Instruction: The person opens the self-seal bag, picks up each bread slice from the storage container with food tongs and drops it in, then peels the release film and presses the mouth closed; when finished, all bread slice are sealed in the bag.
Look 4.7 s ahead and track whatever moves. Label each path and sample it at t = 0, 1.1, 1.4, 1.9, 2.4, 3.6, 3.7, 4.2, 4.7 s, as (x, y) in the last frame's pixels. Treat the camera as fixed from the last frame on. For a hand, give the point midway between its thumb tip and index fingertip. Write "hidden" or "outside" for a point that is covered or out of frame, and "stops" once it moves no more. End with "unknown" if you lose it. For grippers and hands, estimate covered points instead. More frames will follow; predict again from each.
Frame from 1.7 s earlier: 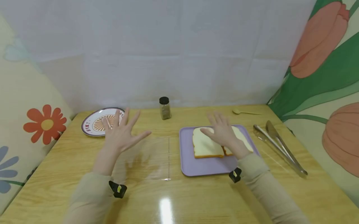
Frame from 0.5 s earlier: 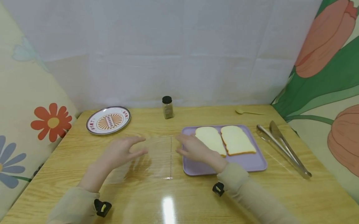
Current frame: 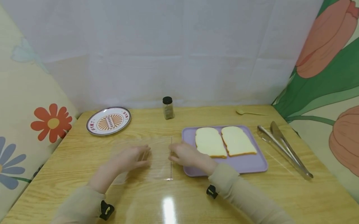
clear plastic self-seal bag: (144, 161) (141, 161) (141, 161) (141, 162) (141, 161) (140, 161) (140, 161) (138, 153) (138, 152)
left hand: (140, 154) (132, 164) (136, 165) (135, 162) (138, 159) (138, 157) (139, 157) (136, 149) (136, 151)
right hand: (159, 154) (156, 160) (155, 160) (156, 160) (156, 160) (152, 158) (152, 158) (152, 160) (149, 152)

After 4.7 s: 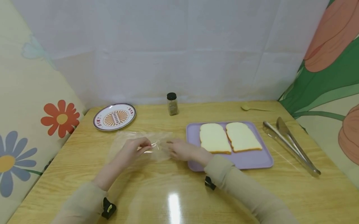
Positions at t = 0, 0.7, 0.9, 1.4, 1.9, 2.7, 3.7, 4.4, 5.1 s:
clear plastic self-seal bag: (143, 147) (148, 155) (148, 156) (148, 158) (147, 158) (144, 161) (146, 158) stops
left hand: (141, 147) (140, 149) (140, 149) (139, 150) (137, 152) (127, 156) (129, 155) (127, 152) (124, 153)
right hand: (154, 147) (148, 154) (149, 156) stops

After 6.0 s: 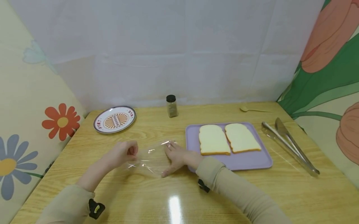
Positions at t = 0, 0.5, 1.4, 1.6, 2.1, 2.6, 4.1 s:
left hand: (126, 155) (120, 149) (120, 146) (129, 144) (145, 147) (142, 143) (140, 144)
right hand: (152, 159) (152, 160) (151, 160) (151, 158) (153, 157) (154, 156) (180, 140)

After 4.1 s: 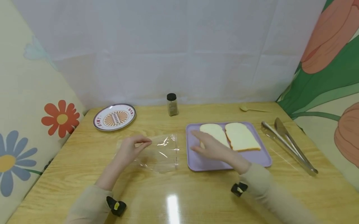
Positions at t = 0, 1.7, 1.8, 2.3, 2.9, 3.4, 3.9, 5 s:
metal food tongs: (289, 145) (288, 143) (288, 144) (280, 171) (272, 175) (267, 173) (263, 166) (259, 155)
right hand: (181, 139) (277, 150) (275, 151) (271, 179) (263, 183) (260, 181) (254, 174) (247, 158)

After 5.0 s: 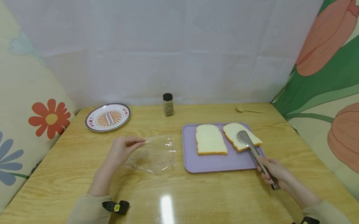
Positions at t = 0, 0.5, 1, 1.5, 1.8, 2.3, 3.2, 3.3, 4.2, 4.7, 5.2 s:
metal food tongs: (256, 157) (255, 153) (237, 157) (218, 160) (213, 161) (210, 160) (199, 160) (199, 160) (194, 158) stops
white bread slice: (242, 136) (236, 132) (210, 141) (189, 149) (185, 151) (180, 154) (169, 154) (169, 155) (163, 156) (162, 156) (160, 151)
right hand: (244, 160) (244, 159) (229, 164) (215, 167) (210, 166) (208, 165) (194, 163) (193, 162) (189, 162) (186, 161) (184, 159)

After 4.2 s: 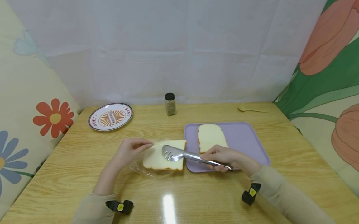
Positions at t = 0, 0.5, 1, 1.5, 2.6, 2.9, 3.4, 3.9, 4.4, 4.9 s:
metal food tongs: (196, 158) (194, 158) (194, 156) (190, 160) (187, 159) (186, 159) (186, 159) (183, 160) stops
white bread slice: (165, 155) (164, 155) (162, 150) (159, 157) (156, 155) (156, 155) (156, 155) (154, 156) (152, 158) (153, 154)
right hand: (191, 161) (188, 161) (186, 159) (185, 163) (181, 162) (180, 162) (180, 162) (177, 163) stops

